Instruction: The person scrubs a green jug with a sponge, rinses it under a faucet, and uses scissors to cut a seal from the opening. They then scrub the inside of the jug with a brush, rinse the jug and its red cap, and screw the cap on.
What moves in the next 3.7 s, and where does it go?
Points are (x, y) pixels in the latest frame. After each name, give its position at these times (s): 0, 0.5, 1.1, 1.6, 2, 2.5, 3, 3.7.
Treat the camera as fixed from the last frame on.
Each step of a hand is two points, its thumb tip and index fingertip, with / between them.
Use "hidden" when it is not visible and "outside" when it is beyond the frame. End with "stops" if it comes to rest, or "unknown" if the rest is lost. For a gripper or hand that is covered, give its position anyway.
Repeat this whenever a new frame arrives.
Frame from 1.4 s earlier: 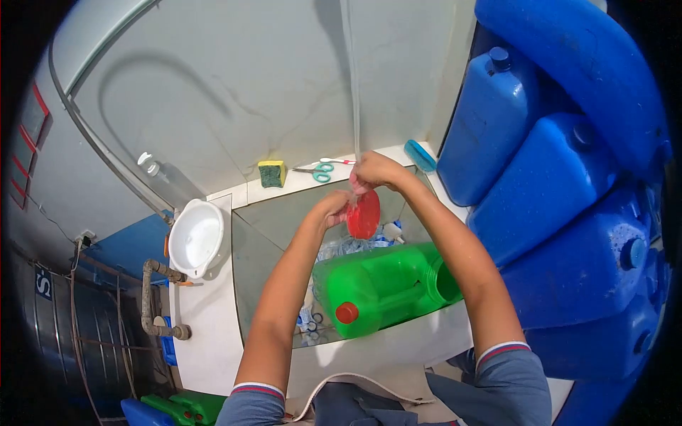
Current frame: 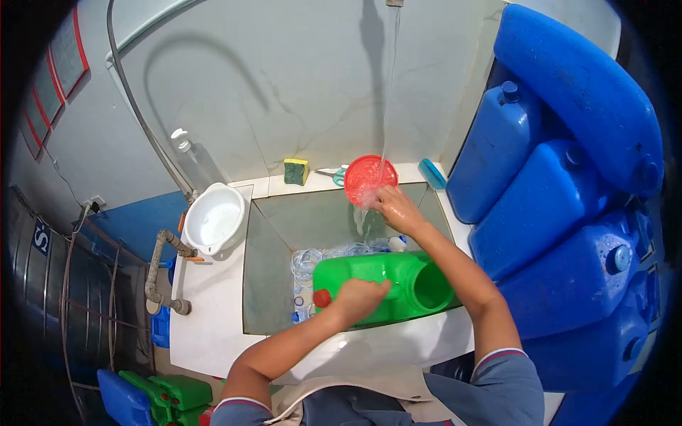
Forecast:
green plastic jug: (386, 288) (329, 288) (332, 287) (334, 288) (333, 278) (345, 274) (341, 268) (365, 246)
large red jug cap: (371, 180) (377, 205) (380, 195) (362, 212) (405, 209) (384, 237) (351, 219) (402, 197)
left hand: (377, 300)/(379, 288) (302, 293)/(298, 287) (306, 292)/(301, 286) (311, 292)/(307, 286) (313, 285)/(307, 279) (343, 269)/(339, 265) (323, 257)/(314, 256) (373, 209)/(365, 204)
right hand: (382, 208)/(374, 202) (372, 229)/(370, 222) (384, 224)/(375, 218) (362, 196)/(359, 195) (418, 193)/(416, 187) (367, 255)/(362, 227) (373, 207)/(375, 215) (375, 162)/(371, 169)

